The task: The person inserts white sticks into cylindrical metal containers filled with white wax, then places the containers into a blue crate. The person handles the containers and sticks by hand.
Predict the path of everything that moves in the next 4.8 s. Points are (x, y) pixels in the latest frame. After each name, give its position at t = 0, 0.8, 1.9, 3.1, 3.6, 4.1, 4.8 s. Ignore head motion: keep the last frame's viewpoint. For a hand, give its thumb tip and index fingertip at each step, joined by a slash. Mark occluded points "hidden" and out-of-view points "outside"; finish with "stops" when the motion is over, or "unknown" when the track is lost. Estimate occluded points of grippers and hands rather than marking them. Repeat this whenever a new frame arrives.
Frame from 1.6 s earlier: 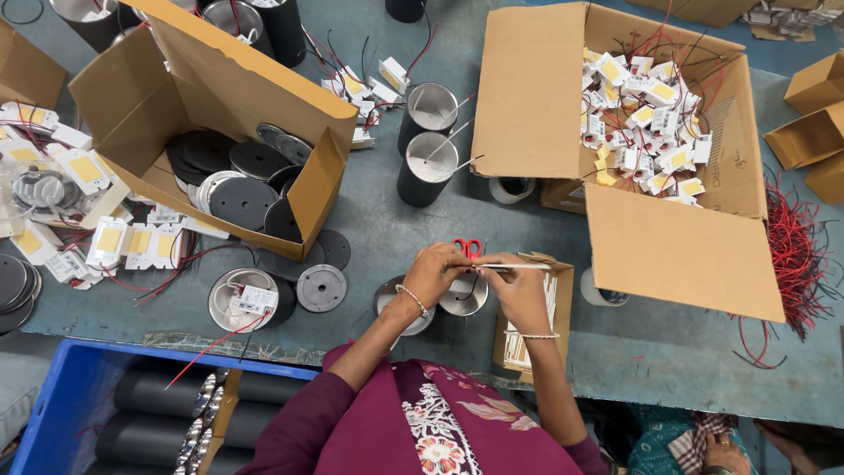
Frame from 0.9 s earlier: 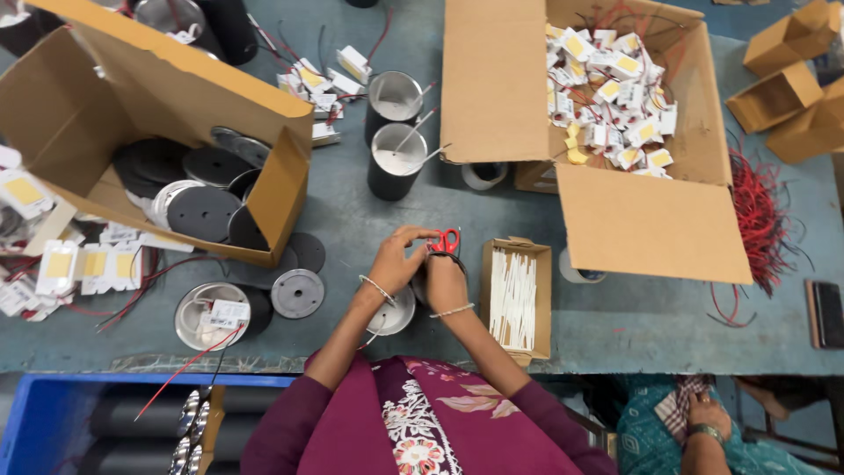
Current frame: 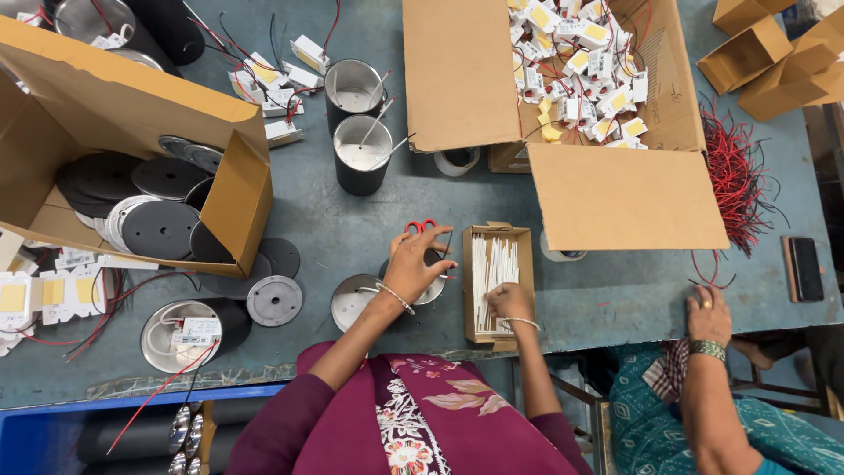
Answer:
black metal cylinder with silver interior: (417, 280) (417, 280) (417, 280) (417, 280) (421, 277) (407, 273) (414, 180)
black metal cylinder with silver interior: (357, 303) (357, 303) (357, 303) (357, 303) (357, 303) (361, 303) (321, 178)
thin white stick: hidden (508, 239) (505, 246) (477, 270) (435, 273) hidden hidden
left hand: (453, 264)/(449, 233) (444, 266)/(450, 263) (444, 270)/(448, 268) (429, 290)/(426, 281) (420, 281)/(418, 282) (346, 292)/(310, 262) (306, 190)/(304, 183)
right hand: (484, 291)/(488, 299) (498, 243)/(503, 237) (475, 258)/(471, 250) (452, 279)/(445, 273) (430, 283)/(425, 280) (417, 279)/(410, 263) (436, 185)/(436, 193)

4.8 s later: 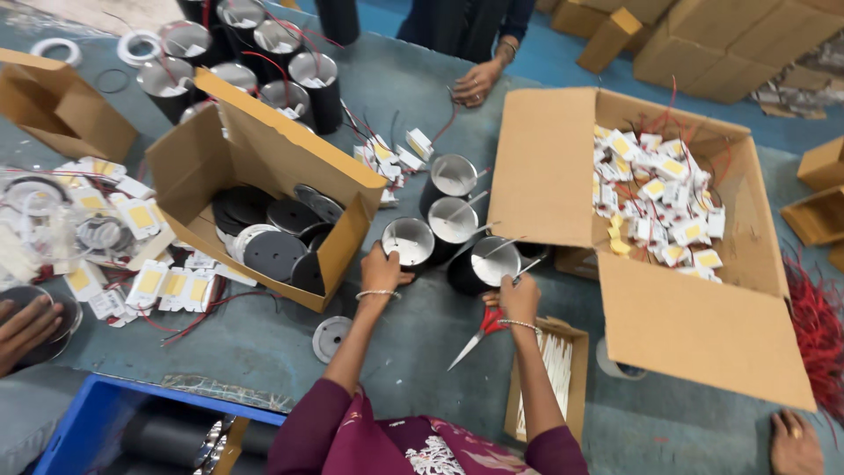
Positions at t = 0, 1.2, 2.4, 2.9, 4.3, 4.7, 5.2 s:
black metal cylinder with silver interior: (485, 265) (493, 247) stops
black metal cylinder with silver interior: (409, 245) (409, 205) stops
black metal cylinder with silver interior: hidden outside hidden (456, 335) (469, 354) stops
thin white stick: hidden hidden hidden hidden (546, 332) (541, 316) (547, 313)
left hand: (395, 252)/(393, 246) outside unknown
right hand: (506, 274)/(504, 281) (460, 361)/(454, 352) (558, 389)/(567, 398) (566, 385)/(564, 387) (517, 347)/(517, 346) (514, 334)/(514, 330) (521, 336)/(519, 329)

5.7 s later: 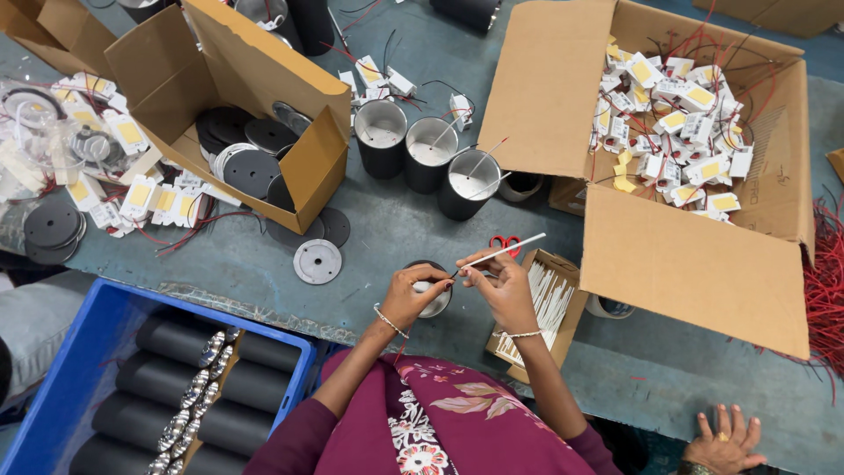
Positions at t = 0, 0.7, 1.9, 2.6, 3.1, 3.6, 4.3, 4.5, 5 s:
thin white stick: (502, 251) (474, 271) hidden hidden hidden hidden hidden hidden hidden
thin white stick: hidden hidden hidden hidden (542, 310) (484, 267) (474, 283) (475, 280) (481, 294)
left hand: (448, 286)/(449, 279) (455, 285)/(457, 279) (416, 299)/(424, 277) (419, 320)/(428, 311) (423, 309)/(430, 305) (421, 306)/(431, 300) stops
right hand: (467, 271)/(468, 263) (470, 286)/(469, 278) (435, 276)/(440, 268) (523, 320)/(528, 327) (515, 326)/(514, 321) (454, 294)/(452, 283) (444, 298)/(444, 288) (443, 297)/(441, 290) (441, 303)/(440, 295)

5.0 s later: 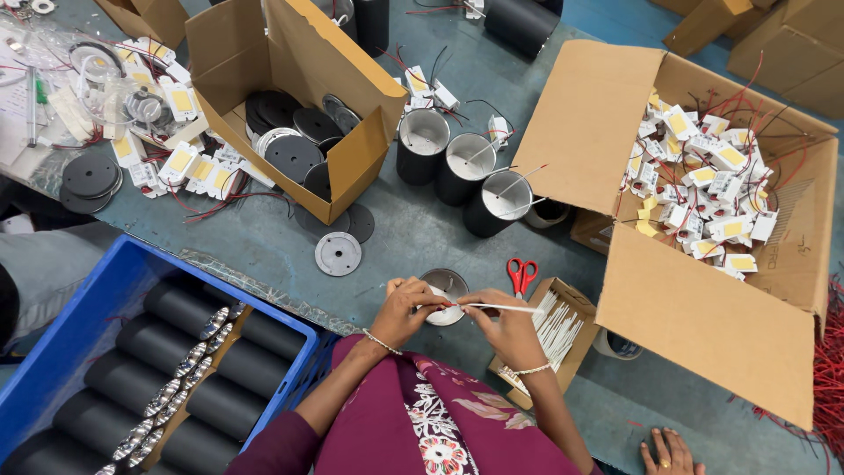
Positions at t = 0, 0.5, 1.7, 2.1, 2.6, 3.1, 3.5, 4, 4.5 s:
black metal cylinder with silver interior: (443, 296) (443, 296) (446, 279) (443, 276) (438, 280) (432, 279) (432, 277) (420, 280) (430, 198)
thin white stick: (504, 307) (486, 309) (429, 257) (435, 255) hidden hidden hidden hidden hidden
left hand: (439, 308)/(448, 306) (442, 316)/(437, 311) (402, 286)/(408, 277) (394, 302)/(400, 294) (377, 342)/(381, 332) (362, 343)/(367, 331) (360, 340)/(365, 329) (358, 333)/(361, 323) (213, 325)/(211, 318)
right hand: (465, 309)/(464, 301) (459, 312)/(460, 306) (440, 287)/(435, 278) (435, 281)/(435, 276) (433, 286)/(430, 277) (426, 282)/(428, 275) (429, 282)/(426, 273) (411, 296)/(412, 267) (427, 210)/(429, 195)

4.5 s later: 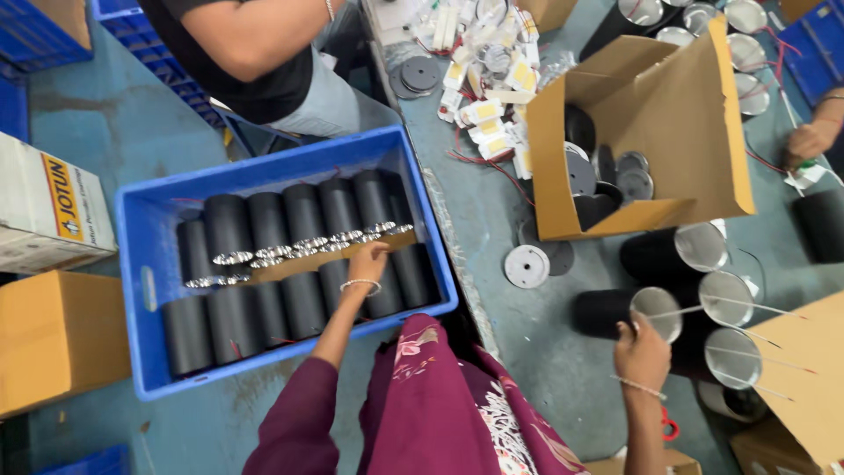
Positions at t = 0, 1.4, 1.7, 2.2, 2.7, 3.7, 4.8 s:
black metal cylinder with silver interior: hidden (375, 216) (375, 222) (371, 215) (471, 288) (630, 415) (626, 415)
black metal cylinder with silver interior: hidden (345, 235) (341, 233) (329, 208) (429, 241) (589, 370) (587, 372)
left hand: (386, 250)/(388, 243) (367, 211)/(363, 183) (366, 215)/(368, 201) (357, 215)/(354, 209) (455, 269)/(461, 264) (627, 418)/(644, 409) (648, 422)/(657, 425)
right hand: (621, 324)/(633, 314) (572, 456)/(586, 452) (554, 455)/(564, 449) outside outside outside outside

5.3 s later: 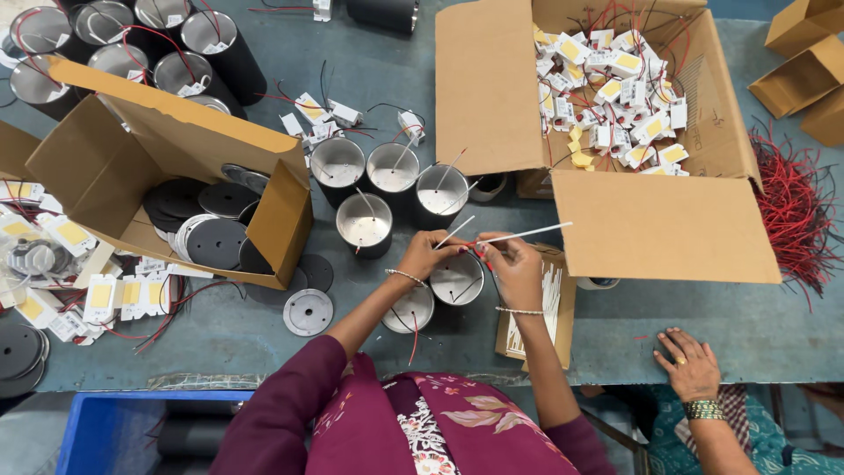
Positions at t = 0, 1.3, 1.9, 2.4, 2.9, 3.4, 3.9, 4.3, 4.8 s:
black metal cylinder with silver interior: (456, 277) (456, 277) (456, 277) (456, 277) (456, 277) (456, 277) (456, 277) (452, 279) (439, 276)
thin white stick: (526, 232) (538, 232) (542, 232) (529, 227) (526, 231) (499, 250) (457, 259) hidden hidden
left hand: (460, 251)/(466, 246) (459, 255)/(463, 248) (459, 256)/(462, 250) (460, 256)/(464, 250) (461, 258)/(463, 249) (451, 268)/(450, 258) (439, 260)/(437, 255) (388, 218)/(415, 229) (512, 279)/(501, 259)
right hand: (707, 335)/(671, 318) (689, 326)/(657, 310) (691, 327)/(659, 311) (491, 247)/(486, 240) (484, 249)/(482, 248) (470, 260)/(467, 253) (661, 305)/(633, 294) (691, 323)/(657, 308) (691, 328)/(657, 313)

